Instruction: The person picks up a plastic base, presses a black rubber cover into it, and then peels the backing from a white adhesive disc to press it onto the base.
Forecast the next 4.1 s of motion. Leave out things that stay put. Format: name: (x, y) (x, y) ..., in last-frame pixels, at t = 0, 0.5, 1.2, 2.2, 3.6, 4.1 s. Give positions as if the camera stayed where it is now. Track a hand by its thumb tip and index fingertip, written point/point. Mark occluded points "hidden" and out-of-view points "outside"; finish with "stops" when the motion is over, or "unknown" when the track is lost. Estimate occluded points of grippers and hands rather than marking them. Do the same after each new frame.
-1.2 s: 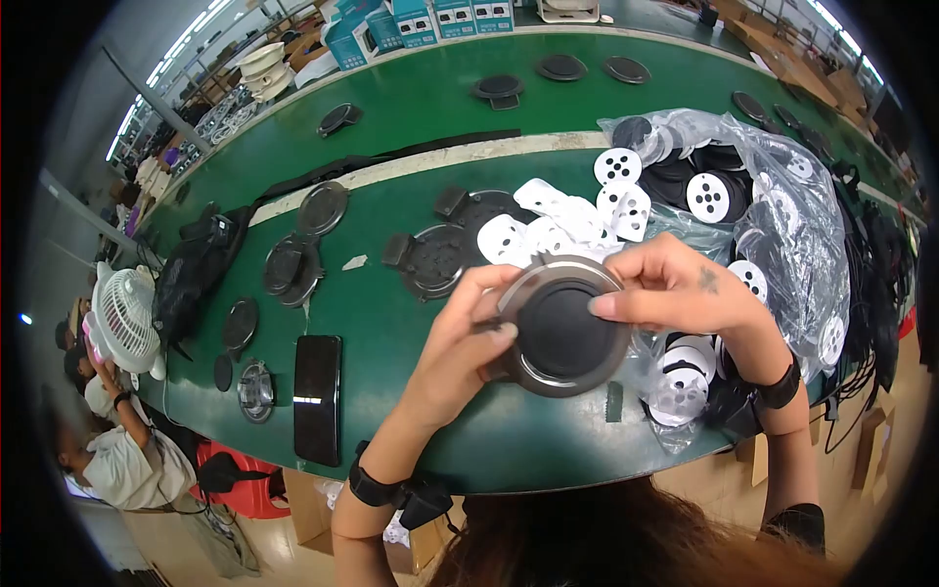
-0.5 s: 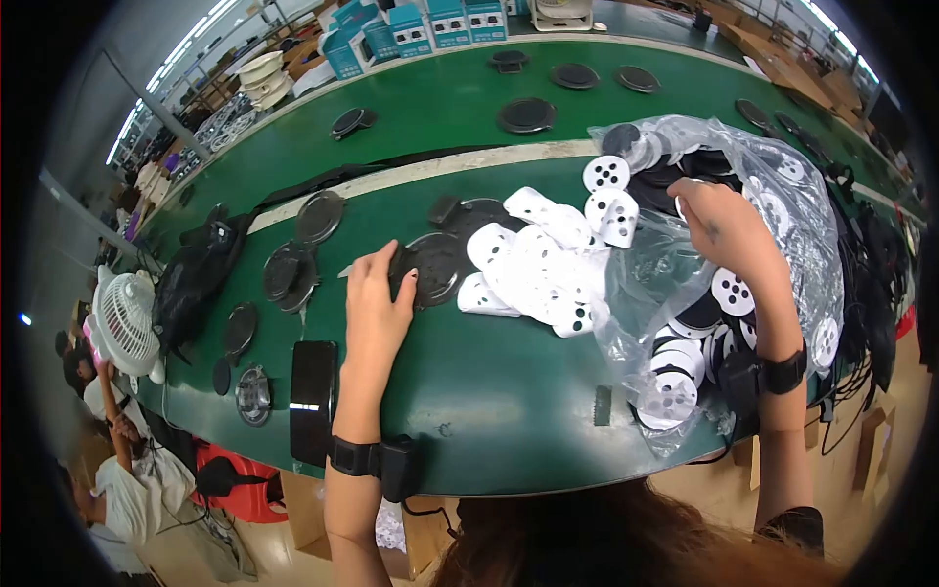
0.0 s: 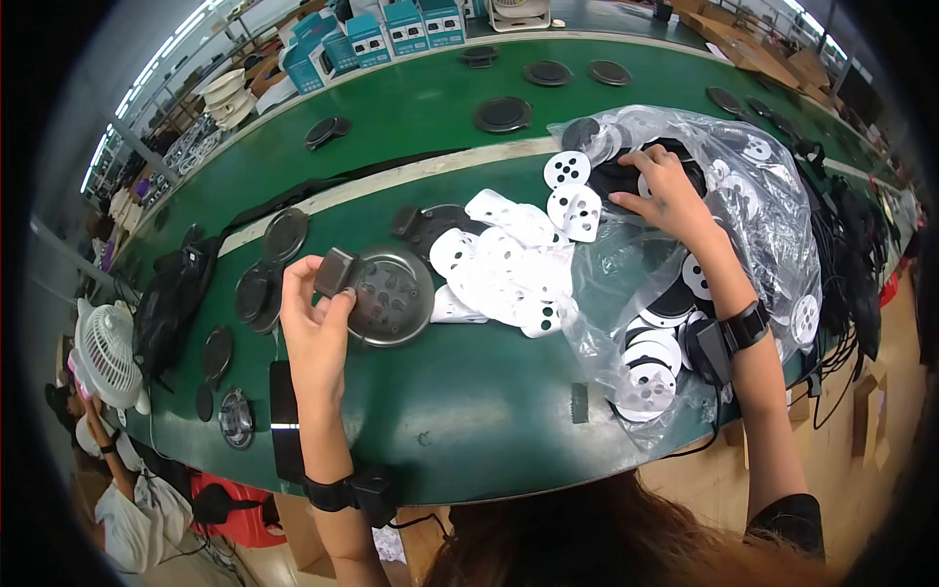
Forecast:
round dark plastic base with clip: (386, 296) (419, 308) (424, 308) (423, 400) (488, 411) (466, 416)
adhesive disc with holes: (571, 208) (574, 208) (554, 226) (558, 225) (491, 298) (490, 291)
white backing paper with holes: hidden hidden hidden hidden (488, 294) (542, 226)
left hand: (346, 293)/(328, 258) (374, 301)/(363, 264) (381, 300)/(369, 262) (423, 303)/(453, 327) (490, 351)/(490, 351) (446, 333)/(451, 362)
right hand: (622, 197)/(627, 163) (585, 229)/(579, 193) (545, 246)/(536, 209) (564, 218)/(560, 194) (531, 355)/(520, 327) (582, 206)/(577, 200)

